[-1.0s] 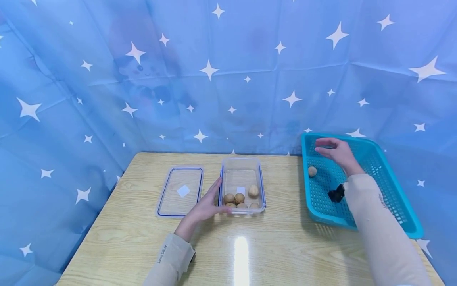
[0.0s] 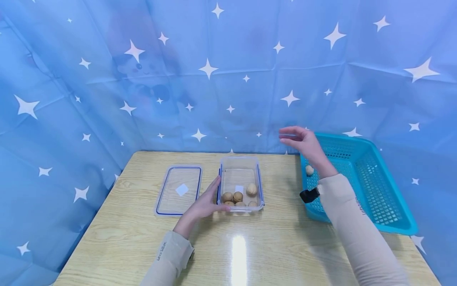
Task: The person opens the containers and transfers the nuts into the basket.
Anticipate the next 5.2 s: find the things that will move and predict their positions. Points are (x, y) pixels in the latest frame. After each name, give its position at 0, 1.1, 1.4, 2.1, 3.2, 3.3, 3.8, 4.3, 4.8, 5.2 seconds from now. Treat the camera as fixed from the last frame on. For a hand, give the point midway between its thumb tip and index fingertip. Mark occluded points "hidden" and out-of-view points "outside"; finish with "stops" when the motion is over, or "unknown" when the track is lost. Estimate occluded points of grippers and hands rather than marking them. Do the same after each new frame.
brown walnut: (227, 197) (227, 197) (227, 197) (227, 197) (228, 194) (228, 194) (227, 191) (229, 185) (231, 178) (233, 170)
right hand: (285, 135) (251, 166) (246, 174) (236, 185) (232, 193) (232, 193) (232, 190) (234, 183) (236, 177) (239, 169)

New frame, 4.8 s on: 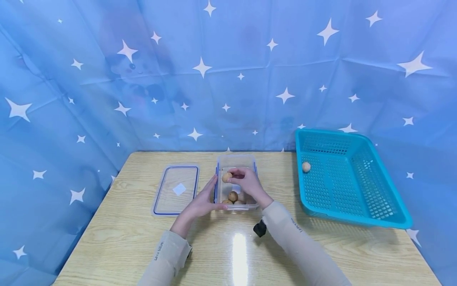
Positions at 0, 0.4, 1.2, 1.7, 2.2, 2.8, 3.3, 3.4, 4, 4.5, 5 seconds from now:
brown walnut: (227, 177) (228, 169) (243, 149) (259, 139) (278, 134) (301, 137) (309, 146) (309, 150) (307, 159) (307, 158) (305, 162)
right hand: (233, 176) (235, 167) (250, 148) (266, 138) (286, 132) (310, 135) (318, 145) (318, 148) (316, 157) (316, 156) (314, 159)

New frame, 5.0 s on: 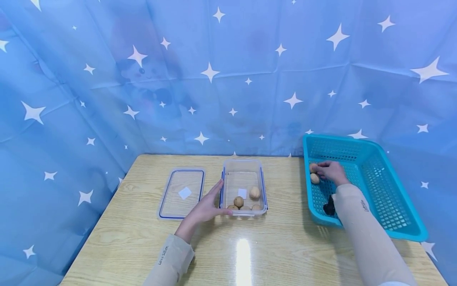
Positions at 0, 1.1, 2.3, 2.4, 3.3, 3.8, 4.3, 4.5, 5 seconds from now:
right hand: (322, 165) (323, 155) (300, 144) (297, 144) (266, 161) (256, 174) (250, 182) (247, 185) (238, 196)

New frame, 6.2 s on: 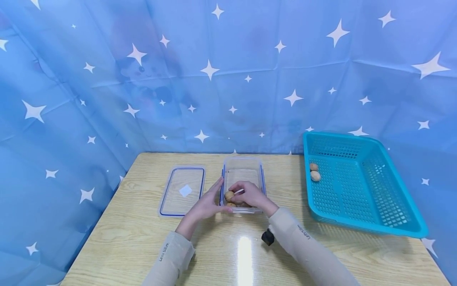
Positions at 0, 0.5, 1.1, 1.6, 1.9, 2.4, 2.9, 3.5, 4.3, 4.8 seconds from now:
darker brown walnut: (229, 195) (230, 195) (230, 194) (234, 182) (240, 172) (255, 156) (273, 144) (304, 137) (324, 153) (324, 165)
right hand: (236, 194) (235, 195) (235, 193) (240, 181) (246, 171) (261, 155) (279, 143) (310, 134) (331, 151) (331, 163)

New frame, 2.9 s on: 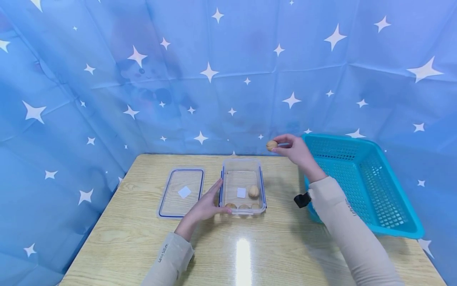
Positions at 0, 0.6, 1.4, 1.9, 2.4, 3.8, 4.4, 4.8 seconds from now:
darker brown walnut: (272, 145) (302, 138) (322, 155) (322, 166) (319, 175) stops
right hand: (278, 145) (309, 136) (329, 153) (329, 164) (328, 171) (322, 150) (308, 143) (294, 147)

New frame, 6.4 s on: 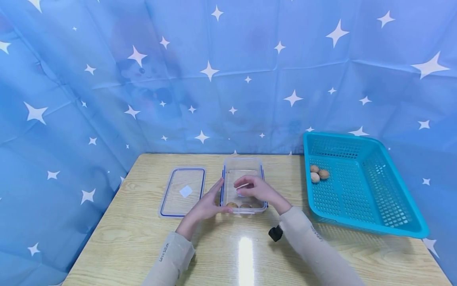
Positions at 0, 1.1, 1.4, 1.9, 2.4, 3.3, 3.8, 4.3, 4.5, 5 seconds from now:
golden walnut: (231, 206) (232, 205) (231, 204) (231, 202) (233, 188) (269, 145) (301, 134) (320, 140) (324, 145) (325, 159)
right hand: (241, 188) (235, 205) (236, 205) (235, 201) (238, 188) (276, 144) (308, 133) (327, 138) (332, 143) (333, 157)

